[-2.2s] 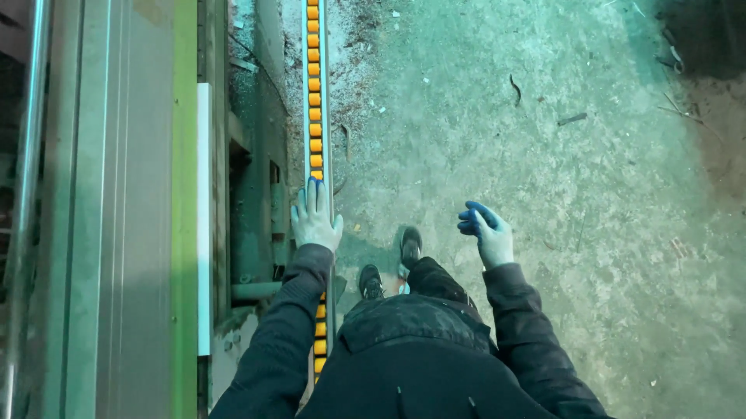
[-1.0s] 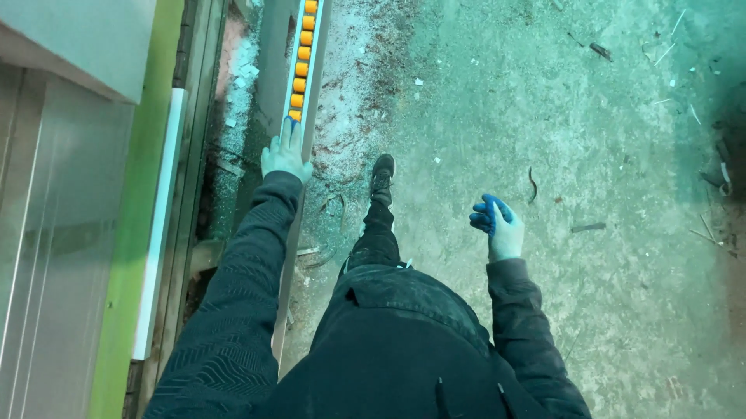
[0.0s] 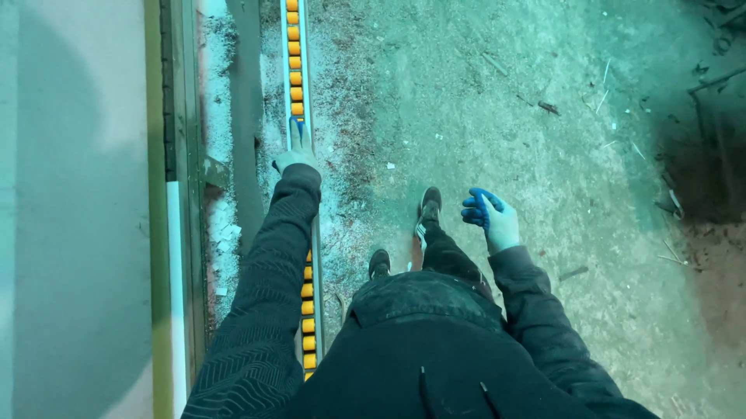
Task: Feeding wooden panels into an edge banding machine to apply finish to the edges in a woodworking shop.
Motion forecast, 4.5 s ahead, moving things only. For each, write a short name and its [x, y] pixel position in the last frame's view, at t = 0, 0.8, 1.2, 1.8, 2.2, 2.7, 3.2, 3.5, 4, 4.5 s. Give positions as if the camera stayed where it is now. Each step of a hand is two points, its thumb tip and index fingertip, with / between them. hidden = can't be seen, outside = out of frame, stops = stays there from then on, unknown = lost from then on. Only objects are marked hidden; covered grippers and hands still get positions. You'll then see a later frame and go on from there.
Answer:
left hand: [311, 166]/[308, 126] [304, 63]/[301, 27] [296, 0]/outside outside outside outside outside outside outside outside
right hand: [478, 192]/[471, 190] [435, 65]/[430, 70] [453, 2]/[448, 8] outside outside outside outside outside outside outside

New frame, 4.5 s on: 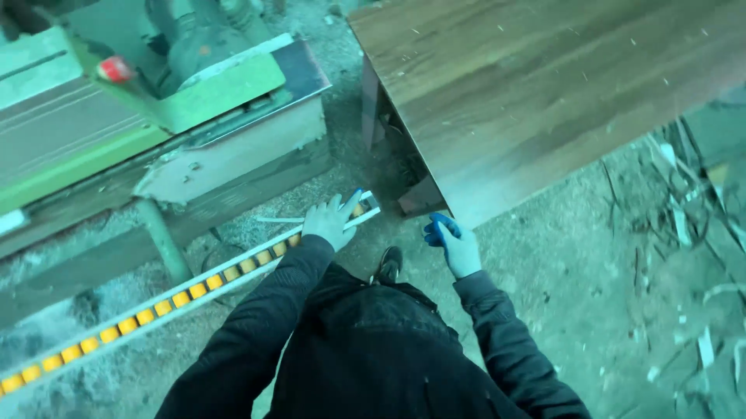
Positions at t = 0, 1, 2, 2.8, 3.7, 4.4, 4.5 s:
long white laminated panel: [12, 222] [12, 222] [12, 222] [12, 222] [331, 74] [394, 225] [358, 267]
left hand: [354, 228]/[356, 196] [289, 265]/[266, 237] [269, 231]/[255, 235] [253, 222]/[239, 229] [315, 238]/[290, 233] [316, 393]/[301, 389] [314, 409]/[298, 404]
right hand: [434, 222]/[430, 216] [431, 161]/[440, 140] [405, 145]/[418, 117] [405, 133]/[427, 102] [390, 109]/[354, 51] [434, 281]/[435, 223] [415, 323]/[407, 263]

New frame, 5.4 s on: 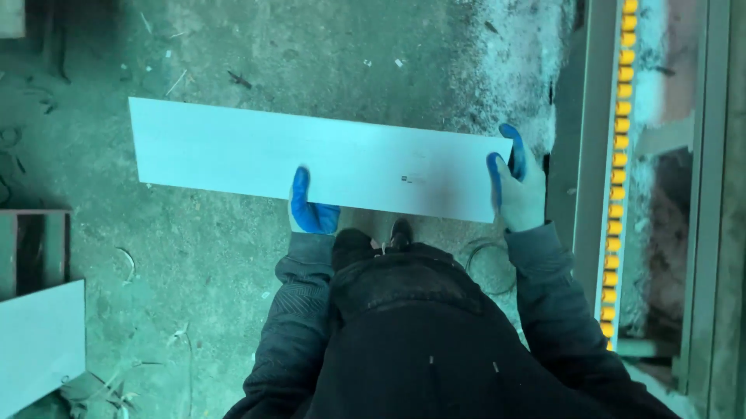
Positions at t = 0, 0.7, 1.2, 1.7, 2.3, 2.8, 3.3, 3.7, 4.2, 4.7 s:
long white laminated panel: [321, 159] outside outside outside outside outside outside outside outside outside
left hand: [290, 161]/[309, 151] outside outside outside outside outside outside outside outside outside
right hand: [496, 154]/[508, 123] outside outside outside outside outside outside outside outside outside

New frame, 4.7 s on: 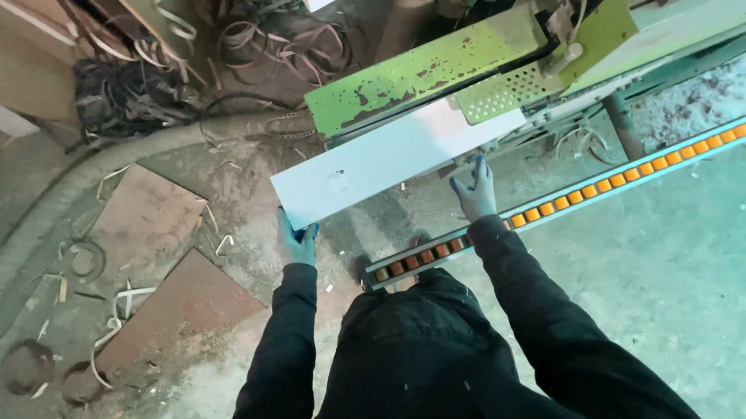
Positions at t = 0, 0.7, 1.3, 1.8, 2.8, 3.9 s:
long white laminated panel: [394, 155] [428, 126] [492, 113] [528, 26] stops
left hand: [312, 219]/[278, 205] [331, 201]/[310, 189] [398, 175]/[381, 164] [445, 209]/[439, 189] [577, 211]/[606, 186] outside
right hand: [450, 176]/[480, 152] [456, 148]/[515, 119] [532, 126]/[584, 103] [508, 269]/[550, 263] [704, 302]/[703, 295] outside

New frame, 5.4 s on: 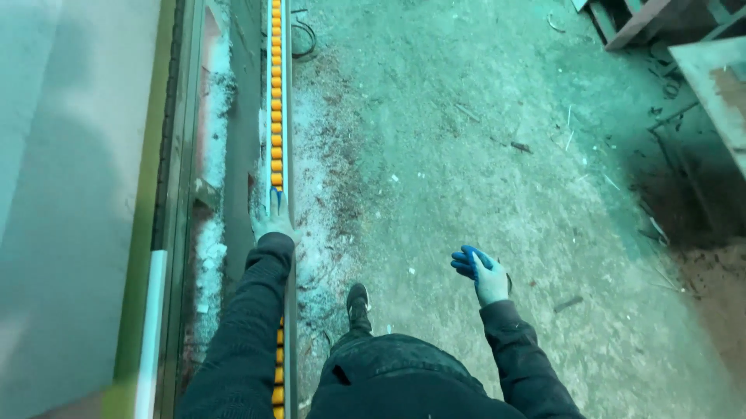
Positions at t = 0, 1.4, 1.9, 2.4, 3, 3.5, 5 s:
left hand: [297, 230]/[282, 193] [300, 20]/[292, 18] outside outside outside outside outside
right hand: [468, 252]/[463, 248] outside outside outside outside outside outside

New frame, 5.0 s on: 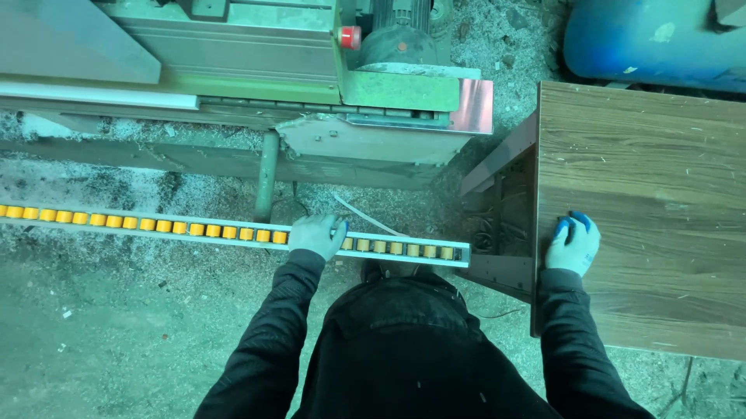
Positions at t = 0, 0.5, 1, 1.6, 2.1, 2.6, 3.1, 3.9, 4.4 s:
long white laminated panel: [93, 94] [93, 94] [93, 94] [93, 94] [93, 94] [93, 94] [93, 94] [476, 164] [361, 245]
left hand: [350, 224]/[336, 222] [346, 221]/[336, 221] [341, 218]/[333, 224] [337, 217]/[333, 220] [338, 217]/[332, 224] [351, 215]/[345, 211] [498, 143]/[488, 152] [494, 180]/[477, 190] [387, 276]/[378, 271]
right hand: [561, 221]/[563, 217] [553, 219]/[569, 217] [555, 214]/[564, 217] [557, 214]/[566, 217] [558, 214]/[566, 217] [552, 219]/[569, 218] [549, 226]/[565, 222] [600, 234]/[626, 231] [501, 266]/[503, 260]

